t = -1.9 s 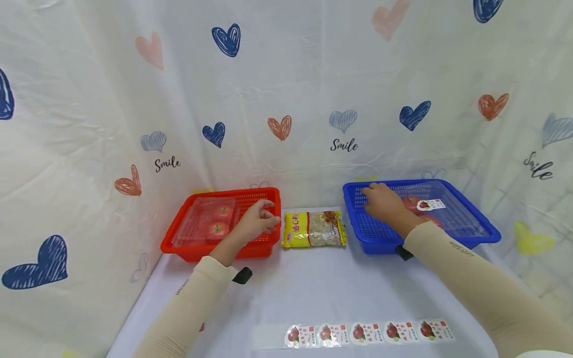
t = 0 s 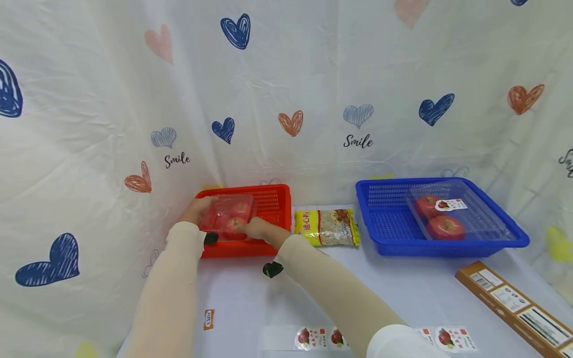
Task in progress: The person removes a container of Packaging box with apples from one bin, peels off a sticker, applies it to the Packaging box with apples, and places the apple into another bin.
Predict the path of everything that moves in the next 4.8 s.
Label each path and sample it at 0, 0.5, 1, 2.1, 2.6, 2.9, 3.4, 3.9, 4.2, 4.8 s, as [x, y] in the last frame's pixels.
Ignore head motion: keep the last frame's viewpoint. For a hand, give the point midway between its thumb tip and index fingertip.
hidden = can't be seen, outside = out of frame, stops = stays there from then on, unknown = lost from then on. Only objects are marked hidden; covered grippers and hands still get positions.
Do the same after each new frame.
clear plastic box of two apples: [229, 217] [230, 213] [232, 209] [238, 228] [253, 240] [263, 246] [280, 256] [299, 267] [313, 267] [325, 287]
right hand: [249, 230] [256, 214] [260, 207] [273, 222] [295, 231] [309, 234] [333, 240] [357, 244] [366, 240] [375, 255]

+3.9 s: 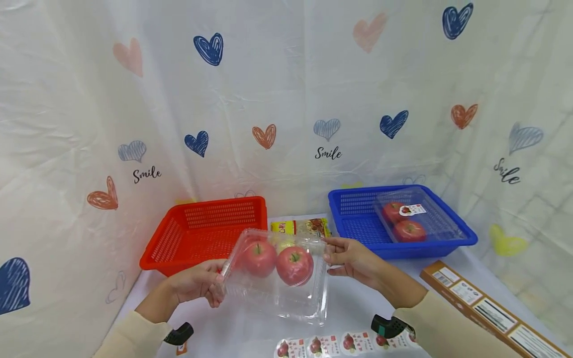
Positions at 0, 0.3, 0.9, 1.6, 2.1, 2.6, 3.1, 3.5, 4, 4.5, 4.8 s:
clear plastic box of two apples: [277, 273] [291, 272] [304, 290] [304, 291] [304, 286] [305, 285] [304, 283] stops
strip of fruit stickers: [342, 344] [342, 344] [342, 344] [342, 344] [342, 344] [342, 344] [342, 344] [342, 344] [342, 344] [336, 335] [335, 334]
left hand: [238, 277] [248, 290] [264, 326] [265, 313] [268, 307] [272, 303] [272, 301] [265, 322] [274, 351] [278, 357] [285, 357]
right hand: [331, 248] [339, 243] [348, 258] [348, 267] [348, 264] [350, 263] [352, 261] [352, 266] [346, 275] [334, 292] [321, 310]

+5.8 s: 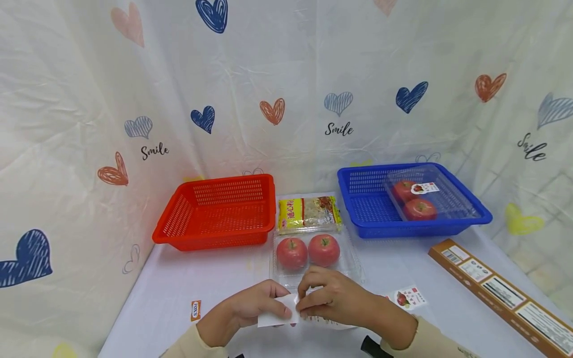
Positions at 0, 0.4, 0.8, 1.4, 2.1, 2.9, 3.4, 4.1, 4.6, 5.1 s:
strip of fruit stickers: [333, 322] [333, 322] [334, 322] [336, 318] [342, 340] [342, 317] stops
apple label sticker: [306, 314] [309, 314] [314, 314] hidden hidden [322, 261] [317, 261] [313, 249] stops
left hand: [302, 314] [303, 312] [298, 317] [289, 320] [289, 338] [282, 306] [279, 268] stops
right hand: [306, 314] [310, 315] [315, 314] [326, 308] [337, 281] [333, 256] [323, 249] [316, 237] [316, 244] [315, 246]

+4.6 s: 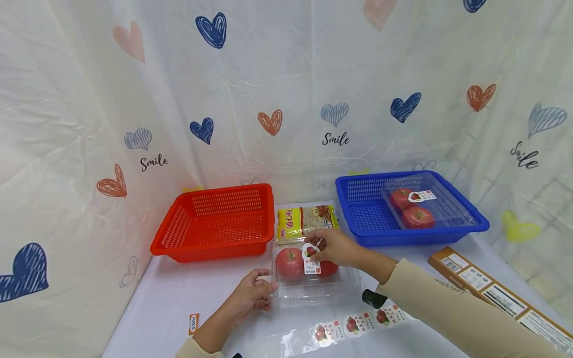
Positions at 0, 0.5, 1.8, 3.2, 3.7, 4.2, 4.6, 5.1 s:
right hand: [315, 252] [315, 255] [312, 255] [327, 272] [337, 261] [326, 253] [325, 260] [332, 256]

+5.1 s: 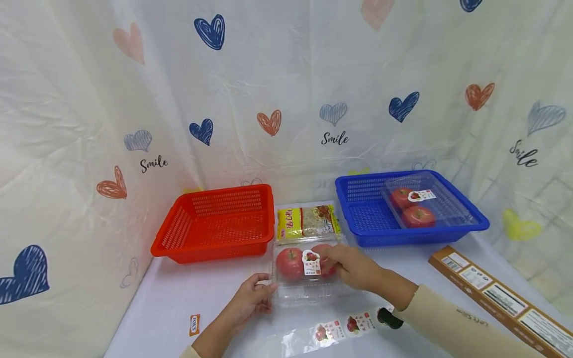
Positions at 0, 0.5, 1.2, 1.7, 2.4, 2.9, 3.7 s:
clear plastic box of two apples: [311, 271] [311, 271] [313, 270] [314, 274] [321, 280] [321, 277] [325, 246]
apple label sticker: [312, 263] [312, 263] [311, 263] [310, 265] [312, 265] [310, 262] [313, 233]
left hand: [281, 281] [281, 301] [291, 303] [287, 293] [287, 271] [293, 262] [298, 241]
right hand: [333, 256] [325, 233] [325, 242] [333, 246] [346, 261] [349, 260] [381, 231]

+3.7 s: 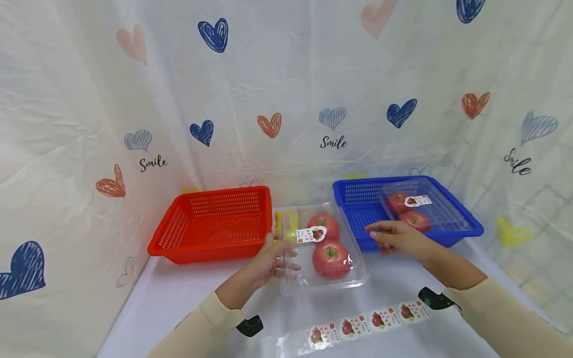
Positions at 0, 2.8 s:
clear plastic box of two apples: [322, 249] [356, 198]
apple label sticker: [311, 235] [346, 182]
left hand: [295, 242] [335, 188]
right hand: [377, 234] [446, 190]

